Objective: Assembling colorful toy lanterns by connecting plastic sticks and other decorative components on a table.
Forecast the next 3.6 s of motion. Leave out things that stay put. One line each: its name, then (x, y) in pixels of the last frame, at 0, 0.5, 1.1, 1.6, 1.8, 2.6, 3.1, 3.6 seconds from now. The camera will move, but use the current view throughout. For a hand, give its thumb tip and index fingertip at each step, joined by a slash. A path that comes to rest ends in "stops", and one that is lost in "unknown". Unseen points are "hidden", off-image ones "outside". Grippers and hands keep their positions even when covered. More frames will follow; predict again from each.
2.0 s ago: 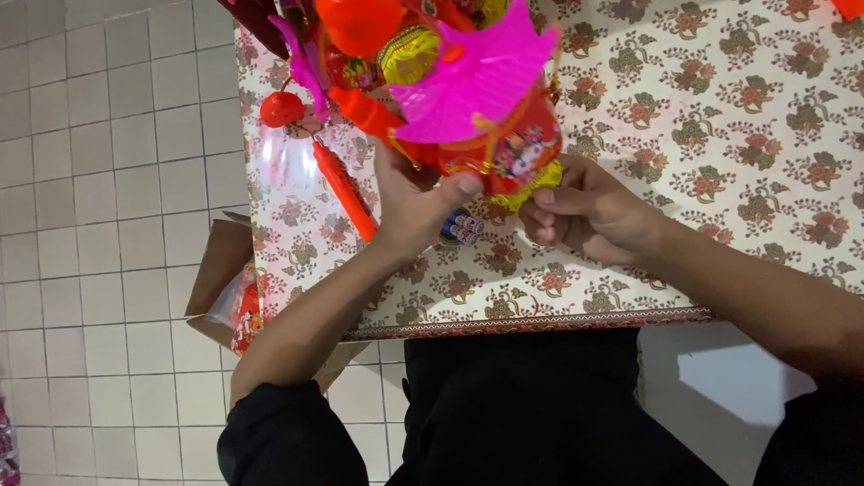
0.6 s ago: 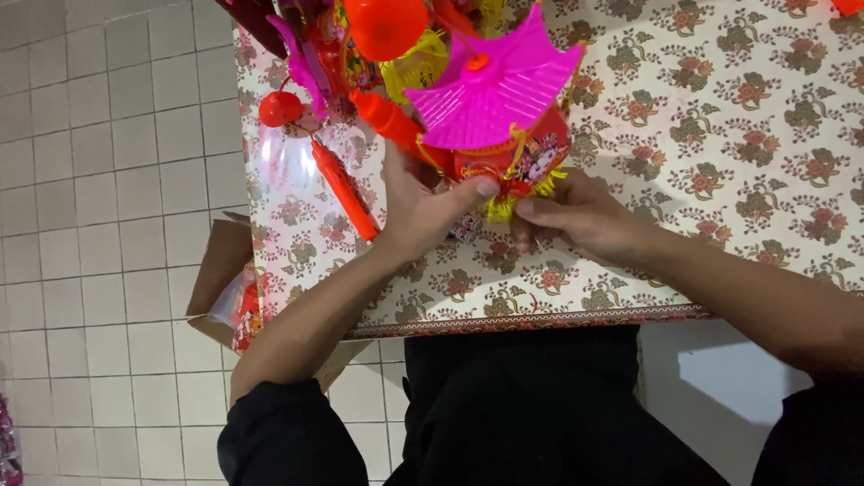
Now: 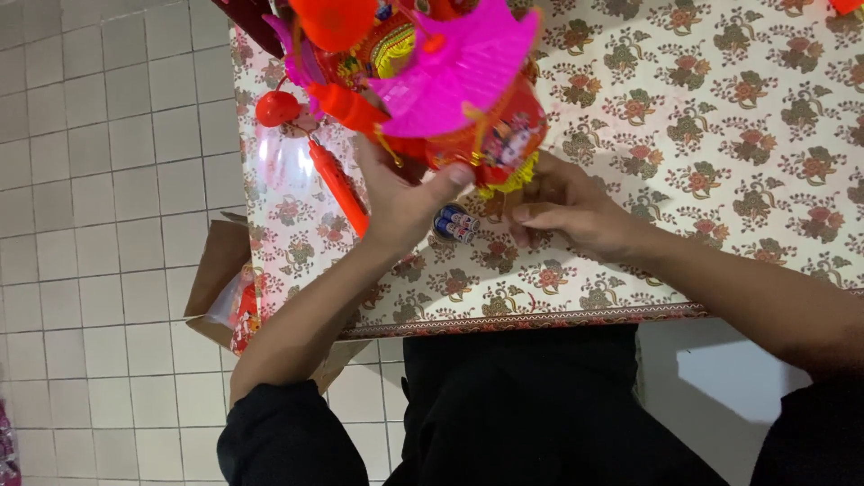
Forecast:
red toy lantern with pink roof and yellow fringe: (475, 105) (445, 94) (511, 136) (443, 92) (500, 130) (483, 148) (481, 137) (461, 117)
orange plastic handle tube: (359, 113) (326, 108) (402, 143) (320, 109) (379, 125) (365, 102) (362, 95) (339, 91)
orange handle cap: (325, 96) (292, 98) (365, 124) (286, 97) (341, 104) (336, 78) (332, 72) (314, 73)
left hand: (467, 176)/(401, 93) (444, 165)/(380, 95) (501, 202)/(440, 112) (438, 168)/(368, 91) (496, 205)/(444, 104) (460, 217)/(420, 95) (462, 215)/(427, 98) (416, 176)/(392, 78)
right hand: (519, 216)/(492, 192) (519, 239)/(511, 230) (507, 217)/(496, 218) (499, 230)/(494, 240) (511, 232)/(499, 224) (514, 220)/(497, 223) (515, 215)/(503, 199) (520, 202)/(519, 241)

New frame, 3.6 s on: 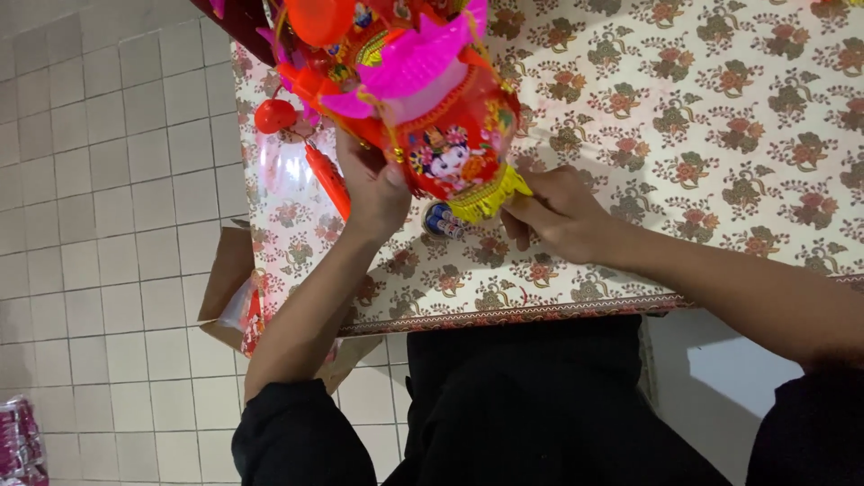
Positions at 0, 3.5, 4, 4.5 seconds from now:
red toy lantern with pink roof and yellow fringe: (443, 115) (587, 3) (638, 13) (604, 16)
orange plastic handle tube: (324, 94) (468, 76) (450, 90) (429, 146)
orange handle cap: (300, 78) (430, 29) (473, 58) (463, 138)
left hand: (400, 172)/(376, 80) (411, 97)/(353, 64) (447, 113)/(361, 45) (431, 156)/(431, 142)
right hand: (505, 196)/(507, 234) (571, 30)/outside (722, 57)/(696, 28) outside

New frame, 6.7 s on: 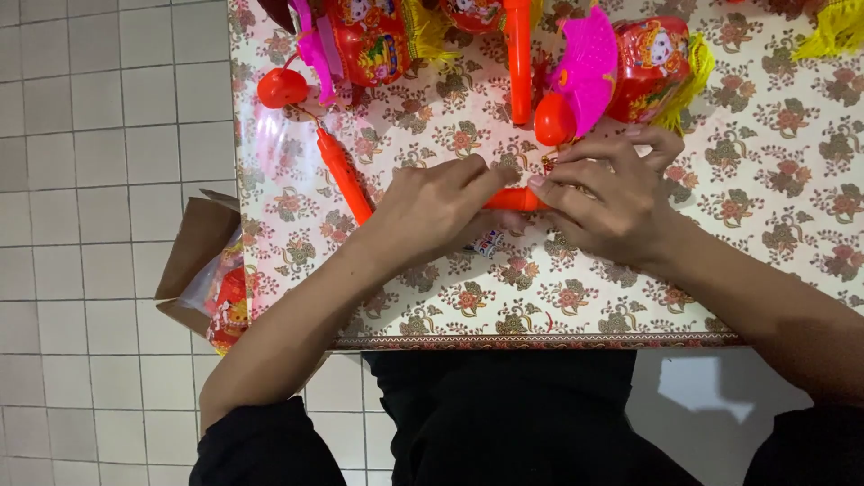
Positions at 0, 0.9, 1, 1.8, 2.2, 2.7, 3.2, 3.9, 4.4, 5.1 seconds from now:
orange plastic handle tube: (497, 200) (501, 198) (501, 199) (506, 202) (483, 176) (491, 185) (488, 177) (493, 183) (499, 192) (476, 161)
orange handle cap: (536, 200) (535, 198) (534, 199) (540, 203) (525, 194) hidden hidden hidden hidden (489, 193)
pair of blue and white batteries: (486, 243) (486, 243) (486, 243) (486, 243) (486, 243) (475, 240) (533, 200) (544, 198) (543, 202) (502, 155)
left hand: (508, 216)/(507, 184) (509, 211)/(501, 184) (515, 220)/(506, 181) (509, 212)/(493, 199) (496, 191)/(491, 164) (504, 198)/(508, 172) (497, 192)/(497, 167) (508, 198)/(506, 171) (512, 201)/(510, 173) (487, 171)/(491, 137)
right hand: (531, 194)/(544, 192) (540, 187)/(543, 192) (542, 189)/(541, 194) (544, 207)/(537, 198) (527, 209)/(527, 180) (501, 246)/(485, 252) (556, 211)/(548, 198) (557, 213)/(565, 189) (551, 227)/(566, 208) (507, 199)/(506, 191)

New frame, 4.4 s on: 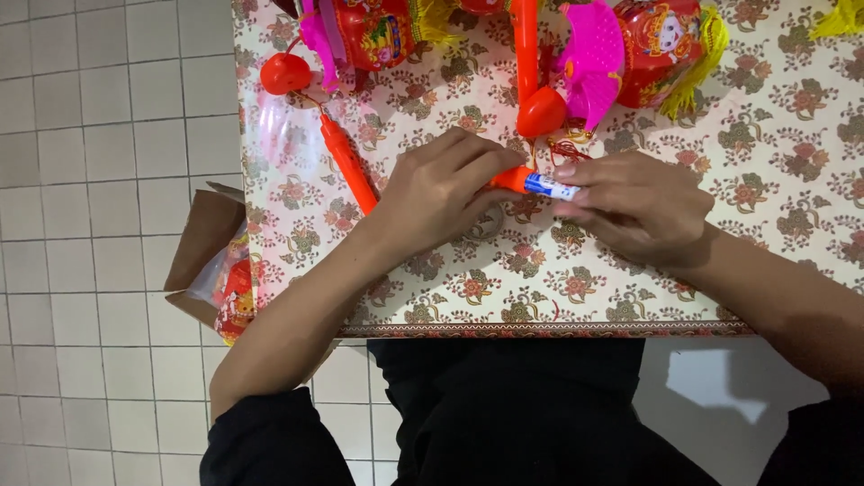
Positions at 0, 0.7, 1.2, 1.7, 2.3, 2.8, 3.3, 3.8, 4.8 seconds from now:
orange plastic handle tube: (505, 178) (482, 147) (488, 149) (508, 165) (518, 183) (508, 175) stops
orange handle cap: hidden (495, 180) (536, 153) (544, 161) (549, 178) (550, 172) (550, 172) (553, 173) (548, 179)
pair of blue and white batteries: (551, 188) (508, 140) (516, 143) hidden hidden hidden hidden hidden hidden
left hand: (519, 188)/(517, 159) (494, 157)/(497, 121) (485, 157)/(501, 127) (508, 184)/(520, 143) (472, 197)/(527, 158) (512, 196)/(517, 152) (517, 190)/(526, 152) (521, 190)/(520, 154) (512, 181)/(508, 177)
right hand: (558, 213)/(574, 193) (514, 187)/(513, 179) (565, 159)/(559, 148) (538, 176)/(544, 153) (542, 188)/(537, 182) (550, 183)/(550, 168) (554, 178)/(555, 167) (559, 188)/(557, 167) (556, 186)/(557, 173)

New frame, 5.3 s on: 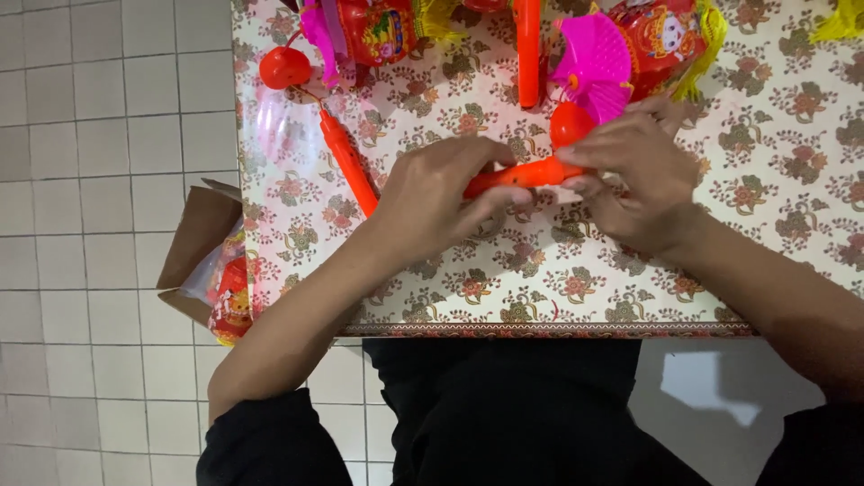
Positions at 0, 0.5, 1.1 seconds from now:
right hand: (569, 174)/(569, 157) (563, 180)/(566, 163) (552, 191)/(558, 172)

